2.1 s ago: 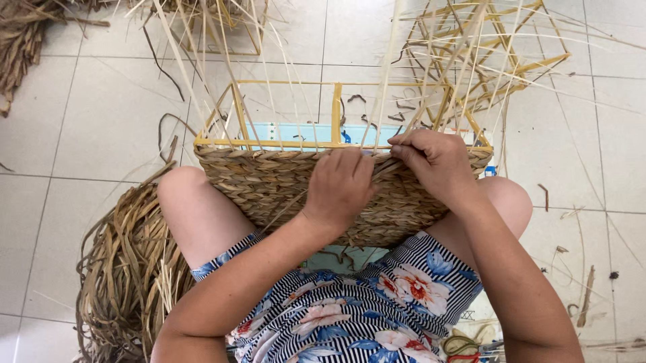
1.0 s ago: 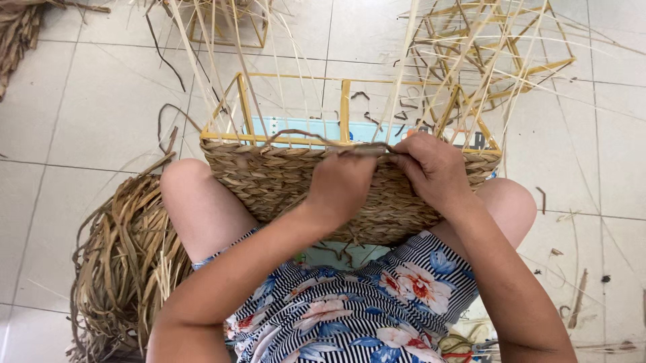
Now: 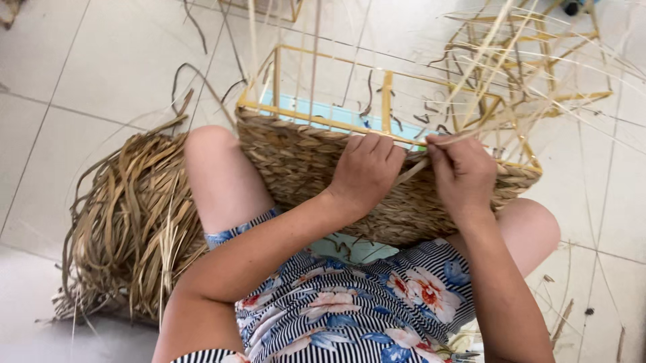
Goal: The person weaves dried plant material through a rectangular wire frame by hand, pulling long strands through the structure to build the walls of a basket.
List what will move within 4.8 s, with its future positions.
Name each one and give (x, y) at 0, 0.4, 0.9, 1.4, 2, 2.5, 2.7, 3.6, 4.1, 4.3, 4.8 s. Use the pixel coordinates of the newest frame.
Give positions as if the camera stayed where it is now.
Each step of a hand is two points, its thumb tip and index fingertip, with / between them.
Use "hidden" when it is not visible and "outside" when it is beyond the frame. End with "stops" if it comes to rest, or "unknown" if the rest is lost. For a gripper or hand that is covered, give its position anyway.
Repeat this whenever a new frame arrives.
woven basket on yellow wire frame: (384, 161) (378, 147) (383, 139) (389, 142) (391, 142) (384, 143) (396, 164) stops
dried plant strand: hidden hidden hidden hidden (151, 175) (107, 167) (136, 209) (352, 223) (304, 232) (298, 225) (293, 223)
left hand: (393, 159)/(390, 159) (139, 147)/(140, 150) (208, 208)/(199, 211) (169, 196)/(172, 198) (180, 193)/(173, 199) (112, 175)/(115, 179) (182, 202)/(185, 185) (235, 206)/(241, 189) (303, 243)/(305, 234) (276, 236)/(286, 225) (261, 241)/(265, 230)
right hand: (430, 145)/(430, 138) (472, 155)/(464, 154) (472, 184)/(463, 185) (470, 177)/(468, 177) (475, 178)/(472, 174) (458, 182)/(458, 176) (380, 210)/(376, 197) (434, 196)/(437, 196) (463, 237)/(464, 227) (439, 256)/(441, 224) (425, 228)/(443, 190)

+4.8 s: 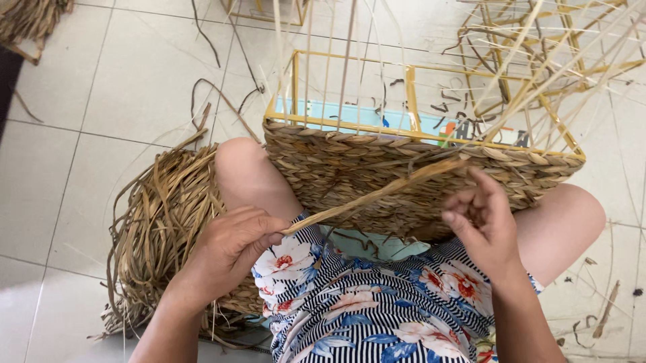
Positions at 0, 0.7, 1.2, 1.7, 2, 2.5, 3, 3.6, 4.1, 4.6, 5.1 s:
woven basket on yellow wire frame: (414, 156) (414, 156) (414, 156) (402, 166) stops
dried plant strand: (313, 220) (335, 212) (327, 217) (330, 194) (335, 196) (336, 191) (341, 196) (386, 180) (441, 211) (350, 115) (333, 137)
left hand: (282, 239)/(285, 229) (367, 263)/(363, 204) (407, 227)/(424, 201) (421, 174)/(419, 173) (440, 163)/(440, 157) (420, 185)/(423, 179) (428, 189)/(427, 186) (382, 147)/(384, 145) (437, 158)/(440, 143) (401, 163)/(405, 155) (405, 171)/(403, 170)
right hand: (446, 217)/(463, 176) (425, 214)/(432, 210) (436, 220)/(439, 210) (452, 173)/(454, 164) (446, 181)/(449, 171) (454, 148)/(456, 147) (454, 148)/(459, 151) (434, 158)/(439, 151) (447, 163)/(451, 154) (437, 160)/(433, 151) (437, 149)/(434, 140)

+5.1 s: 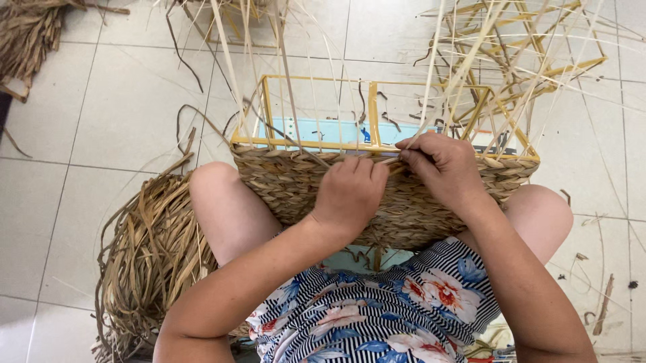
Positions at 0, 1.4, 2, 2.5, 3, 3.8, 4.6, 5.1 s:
dried plant strand: (303, 149) (299, 117) (324, 204) (311, 200) (304, 197) (291, 153) (287, 148) (399, 216)
left hand: (376, 176)/(373, 175) (363, 203)/(366, 194) (382, 167)/(379, 160) (382, 156)/(376, 157) (375, 152)/(378, 148) (358, 158)/(382, 162) (356, 159)/(366, 165) (349, 148)/(362, 140)
right hand: (404, 151)/(401, 142) (391, 154)/(391, 147) (389, 172)/(395, 158) (390, 171)/(394, 156) (385, 166)/(387, 157) (380, 171)/(383, 165) (364, 175)/(367, 165) (365, 192)/(383, 193)

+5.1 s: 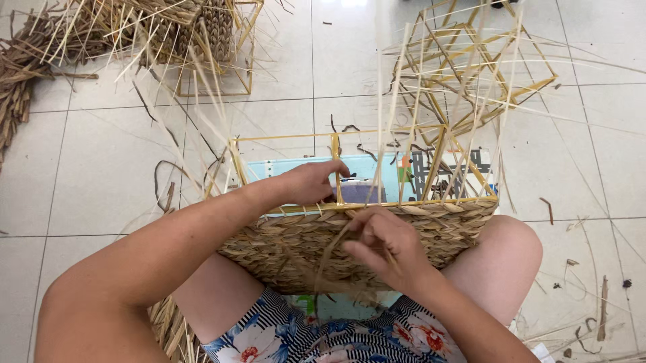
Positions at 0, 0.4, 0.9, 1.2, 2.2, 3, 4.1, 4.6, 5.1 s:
woven basket on yellow wire frame: (355, 214) (356, 213) (359, 211) (359, 210) (356, 215) (360, 203) (359, 204) (368, 201) (365, 203)
dried plant strand: (389, 260) (361, 239) (327, 187) (338, 191) (331, 205) hidden (271, 261) (274, 237) (274, 237)
left hand: (331, 191)/(344, 181) (308, 180)/(305, 183) (321, 185)/(315, 188) (313, 179)/(314, 179) (329, 196)/(329, 205) (331, 200)/(321, 180) (312, 217)/(321, 209) (368, 219)/(357, 215) (355, 221)/(356, 210)
right hand: (351, 243)/(369, 243) (366, 246)/(376, 248) (371, 250)/(377, 250) (373, 249)/(373, 242) (340, 233)/(335, 222) (357, 209)/(349, 194) (336, 303)/(316, 286) (383, 181)/(377, 172) (377, 208)/(368, 200)

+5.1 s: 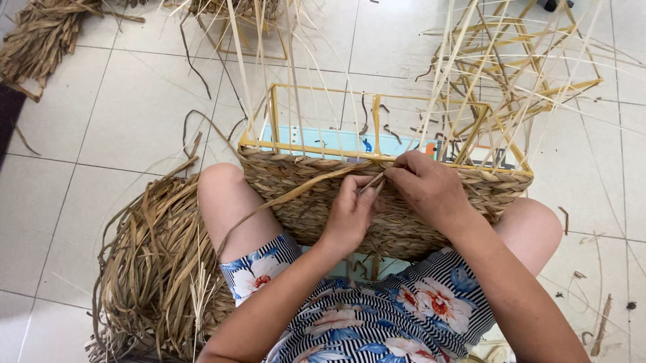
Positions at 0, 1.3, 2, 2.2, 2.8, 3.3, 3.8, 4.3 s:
woven basket on yellow wire frame: (384, 176) (386, 171) (385, 165) (378, 160) (375, 162) (395, 164) stops
dried plant strand: (293, 194) (285, 215) (336, 190) (334, 195) (325, 200) (284, 224) stops
dried plant strand: hidden hidden hidden hidden (137, 208) (141, 198) (296, 206) (277, 206)
left hand: (372, 192)/(374, 183) (364, 185)/(363, 178) (309, 207)/(307, 203) (276, 257)/(280, 254) (158, 220)/(154, 225) (157, 208)/(161, 201) (197, 248)/(205, 239) (165, 232)/(164, 211)
right hand: (396, 179)/(389, 169) (370, 162)/(372, 154) (369, 145)/(368, 141) (379, 140)/(377, 139) (418, 162)/(418, 159) (328, 206)/(320, 201) (357, 185)/(353, 190) (374, 173)/(371, 172)

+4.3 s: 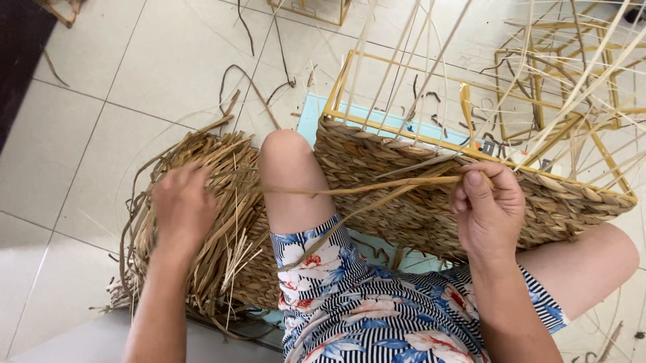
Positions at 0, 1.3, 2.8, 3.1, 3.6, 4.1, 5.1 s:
woven basket on yellow wire frame: (464, 173) (455, 175) (452, 178) (455, 177) stops
dried plant strand: (348, 190) (342, 180) (366, 180) (329, 141) (325, 157) (322, 158) (338, 160)
left hand: (217, 192)/(219, 170) (440, 169)/(446, 159) (447, 151)/(441, 147) (428, 193)/(442, 176) (405, 180)/(401, 161) (409, 160)/(408, 153) (421, 142)/(418, 142)
right hand: (472, 176)/(467, 174) (452, 183)/(454, 177) (450, 167)/(454, 156) (438, 158)/(441, 149) (443, 145)/(443, 139) (441, 147)/(440, 139) (430, 168)/(434, 158)

